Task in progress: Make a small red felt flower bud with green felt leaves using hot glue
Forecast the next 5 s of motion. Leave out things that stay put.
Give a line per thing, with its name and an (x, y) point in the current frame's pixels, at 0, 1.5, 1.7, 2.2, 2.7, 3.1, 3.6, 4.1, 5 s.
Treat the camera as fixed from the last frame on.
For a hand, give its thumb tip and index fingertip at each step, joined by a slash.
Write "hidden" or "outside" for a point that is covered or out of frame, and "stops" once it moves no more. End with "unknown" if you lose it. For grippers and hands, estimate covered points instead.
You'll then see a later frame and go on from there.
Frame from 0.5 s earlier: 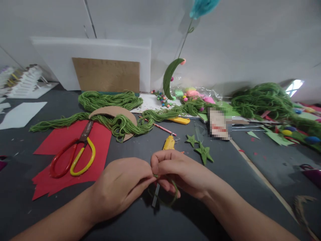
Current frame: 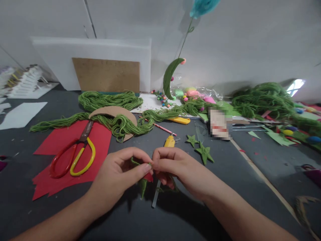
red star cutout partly wrapped in green yarn: (144, 177) (139, 168) (139, 170) (146, 176) (152, 173) (145, 172) (137, 170) (139, 169) (142, 174)
left hand: (150, 165)/(151, 166) (146, 153)/(143, 154) (147, 156)/(144, 158) (150, 166)/(152, 170) (143, 174)/(152, 173) (146, 171)/(155, 168) (147, 156)/(144, 157) (146, 156)/(142, 157) (148, 164)/(147, 166)
right hand: (153, 166)/(158, 173) (152, 161)/(151, 167) (155, 162)/(150, 165) (148, 161)/(155, 164) (149, 167)/(156, 172) (150, 167)/(158, 171) (155, 167)/(154, 175) (153, 161)/(148, 163) (153, 160)/(152, 165)

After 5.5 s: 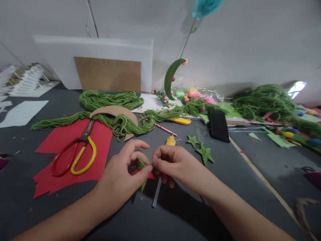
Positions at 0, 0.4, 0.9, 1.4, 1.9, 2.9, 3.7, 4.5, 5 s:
red star cutout partly wrapped in green yarn: (144, 173) (144, 166) (141, 167) (140, 163) (138, 159) (137, 160) (142, 175) (138, 171) (137, 168)
left hand: (149, 165)/(149, 150) (151, 169)/(151, 173) (146, 167)/(152, 173) (143, 160)/(146, 164) (147, 157)/(146, 158) (147, 153)/(145, 154) (152, 170)/(158, 177) (149, 158)/(146, 157) (147, 154)/(146, 153)
right hand: (153, 164)/(155, 168) (154, 168)/(156, 169) (152, 166)/(160, 175) (146, 165)/(152, 174) (152, 160)/(148, 164) (154, 160)/(150, 162) (153, 165)/(158, 171) (148, 162)/(152, 169) (150, 161)/(153, 168)

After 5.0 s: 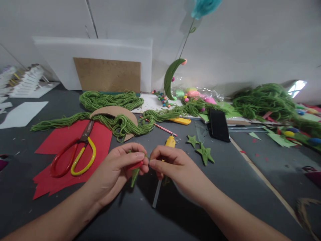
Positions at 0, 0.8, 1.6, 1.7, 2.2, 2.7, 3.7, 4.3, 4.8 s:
red star cutout partly wrapped in green yarn: (136, 168) (141, 166) (143, 169) (144, 169) (140, 164) (134, 160) (135, 159) (135, 156) (135, 156)
left hand: (146, 155)/(145, 154) (148, 153)/(146, 155) (144, 160)/(146, 163) (144, 162)/(148, 165) (149, 156)/(146, 160) (144, 157)/(140, 161) (145, 154)/(142, 157) (146, 154)/(143, 156) (146, 156)/(142, 157)
right hand: (150, 162)/(153, 169) (151, 159)/(149, 163) (154, 163)/(150, 168) (155, 163)/(151, 170) (154, 161)/(151, 170) (151, 164)/(148, 167) (152, 165)/(149, 171) (156, 164)/(155, 173) (162, 162)/(158, 159)

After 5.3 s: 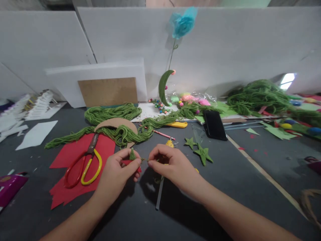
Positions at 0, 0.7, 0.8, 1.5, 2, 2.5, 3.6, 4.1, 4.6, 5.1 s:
red star cutout partly wrapped in green yarn: (133, 161) (137, 164) (138, 165) (138, 164) (139, 164) (135, 163) (142, 182) (140, 172) (139, 166) (139, 166)
left hand: (143, 158)/(140, 161) (145, 161)/(142, 164) (146, 162)/(143, 166) (146, 162)/(143, 165) (146, 160)/(144, 161) (143, 161)/(141, 163) (144, 176)/(154, 173) (147, 165)/(146, 165) (145, 159)/(143, 159) (143, 164)/(146, 167)
right hand: (151, 164)/(152, 165) (148, 157)/(150, 161) (146, 159)/(149, 162) (149, 163)/(151, 164) (150, 160)/(150, 162) (150, 168)/(148, 171) (153, 175)/(158, 182) (148, 166)/(154, 177) (153, 158)/(151, 157) (152, 162)/(150, 167)

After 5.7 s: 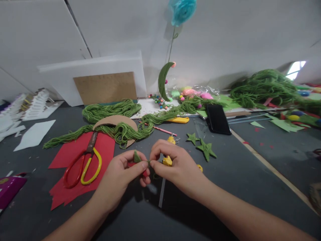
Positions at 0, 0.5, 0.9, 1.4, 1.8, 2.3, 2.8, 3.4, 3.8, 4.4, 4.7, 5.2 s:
red star cutout partly wrapped in green yarn: (139, 164) (133, 159) (137, 163) (141, 171) (144, 180) (138, 167) (139, 169) (136, 163) (142, 169) (143, 183) (139, 167) (138, 167)
left hand: (148, 160)/(147, 163) (143, 156)/(141, 159) (147, 163)/(145, 165) (145, 169)/(150, 175) (146, 175)/(156, 168) (148, 161)/(149, 160) (150, 162)/(148, 160) (146, 155)/(142, 159) (148, 169)/(150, 173) (148, 177)/(157, 182) (146, 161)/(144, 163) (147, 160)/(145, 164)
right hand: (154, 161)/(155, 165) (149, 163)/(146, 169) (151, 166)/(149, 169) (148, 163)/(152, 162) (150, 168)/(152, 169) (148, 164)/(151, 167) (151, 163)/(152, 166) (150, 165)/(151, 170) (156, 167)/(154, 171) (156, 172)/(159, 174) (150, 165)/(150, 174) (151, 168)/(152, 173)

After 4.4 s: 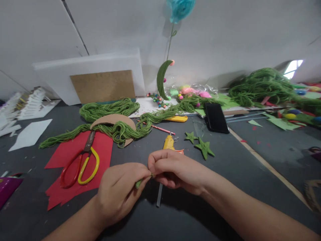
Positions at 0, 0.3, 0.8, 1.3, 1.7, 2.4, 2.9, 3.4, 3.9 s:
red star cutout partly wrapped in green yarn: (140, 182) (137, 166) (136, 166) (139, 170) (141, 171) (138, 167) (141, 173) stops
left hand: (145, 177)/(155, 181) (143, 160)/(141, 162) (145, 159)/(143, 163) (150, 165)/(148, 168) (148, 165)/(149, 166) (146, 162)/(142, 162) (147, 169)/(148, 172) (144, 170)/(149, 173) (144, 163)/(142, 166)
right hand: (154, 171)/(156, 173) (148, 164)/(148, 173) (148, 167)/(149, 172) (153, 169)/(151, 173) (154, 166)/(153, 169) (151, 165)/(154, 173) (151, 169)/(152, 173) (149, 165)/(151, 170) (147, 164)/(150, 165)

